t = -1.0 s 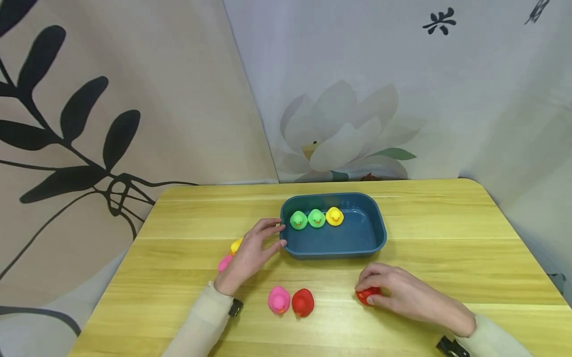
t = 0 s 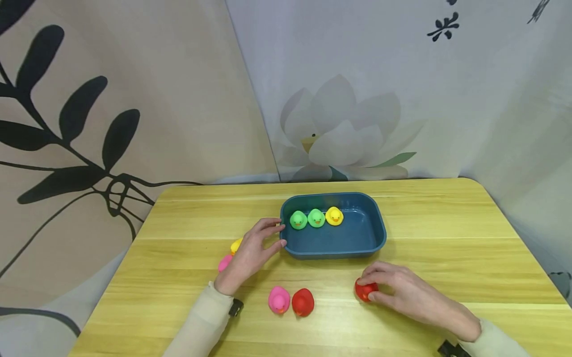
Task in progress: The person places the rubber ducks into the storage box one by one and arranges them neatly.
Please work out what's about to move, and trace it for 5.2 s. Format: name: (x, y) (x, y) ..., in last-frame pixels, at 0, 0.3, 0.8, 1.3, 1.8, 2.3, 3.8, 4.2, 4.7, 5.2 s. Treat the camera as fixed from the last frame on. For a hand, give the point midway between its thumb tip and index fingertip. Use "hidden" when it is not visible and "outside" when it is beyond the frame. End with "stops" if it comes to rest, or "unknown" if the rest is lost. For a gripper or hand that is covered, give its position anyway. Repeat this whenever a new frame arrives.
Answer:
red rubber duck: (366, 290) (364, 279) (361, 257) (359, 238) (357, 227) (357, 219) (353, 215) stops
right hand: (354, 292) (354, 283) (353, 261) (352, 240) (351, 227) (350, 217) (343, 214) (343, 215) (343, 216) (342, 211)

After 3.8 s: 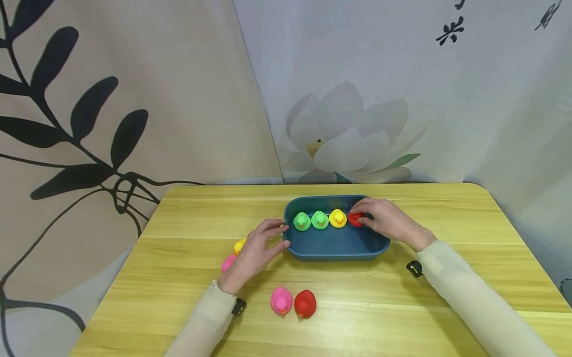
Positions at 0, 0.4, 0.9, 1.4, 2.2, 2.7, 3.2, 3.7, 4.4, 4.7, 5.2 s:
right hand: (347, 217) (347, 218) (346, 219) (346, 214) (362, 217) (371, 227) (372, 230) unknown

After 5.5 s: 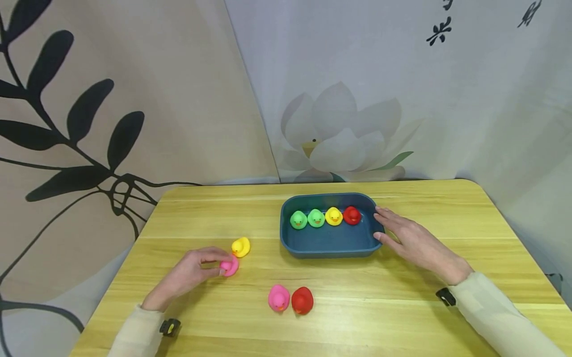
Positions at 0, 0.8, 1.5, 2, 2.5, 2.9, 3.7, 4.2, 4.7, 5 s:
pink rubber duck: (229, 266) (240, 258) (276, 241) (293, 234) (298, 235) (299, 237) stops
left hand: (223, 266) (234, 256) (267, 238) (285, 231) (293, 233) stops

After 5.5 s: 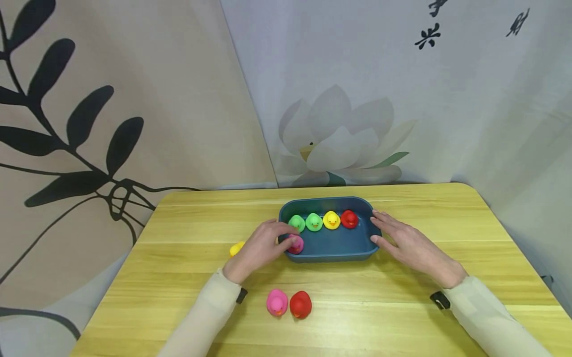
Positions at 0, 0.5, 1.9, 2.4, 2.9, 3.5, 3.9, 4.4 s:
yellow rubber duck: (237, 249) (237, 249) (237, 249) (237, 249) (237, 252) (245, 253) (255, 254) (266, 254)
left hand: (290, 238) (278, 236) (233, 249) (230, 251) (228, 253) (237, 251) (246, 251) (257, 252)

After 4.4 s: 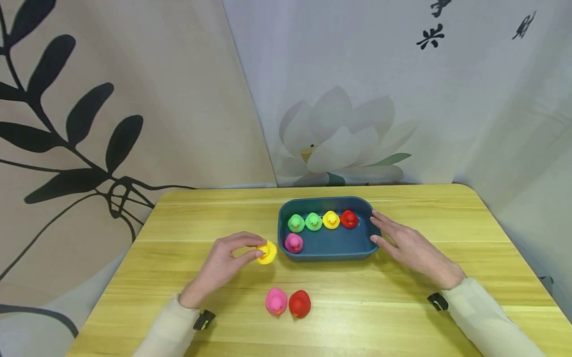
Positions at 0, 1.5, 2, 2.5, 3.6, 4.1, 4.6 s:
yellow rubber duck: (265, 252) (304, 236) (310, 235) (313, 237) (314, 242) stops
left hand: (257, 250) (296, 238) (304, 234) (308, 234) (310, 240) (311, 239) (307, 231)

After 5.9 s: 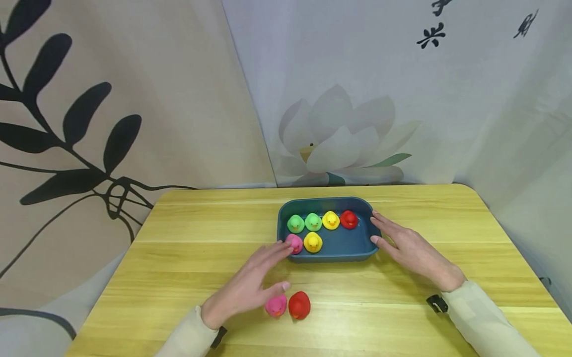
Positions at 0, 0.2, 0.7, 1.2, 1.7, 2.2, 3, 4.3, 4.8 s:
pink rubber duck: (276, 304) (276, 304) (276, 304) (276, 304) (276, 305) (277, 299) (296, 279) (329, 243) (332, 238)
left hand: (284, 265) (283, 272) (279, 288) (278, 300) (276, 311) (273, 304) (289, 284) (320, 247) (327, 240)

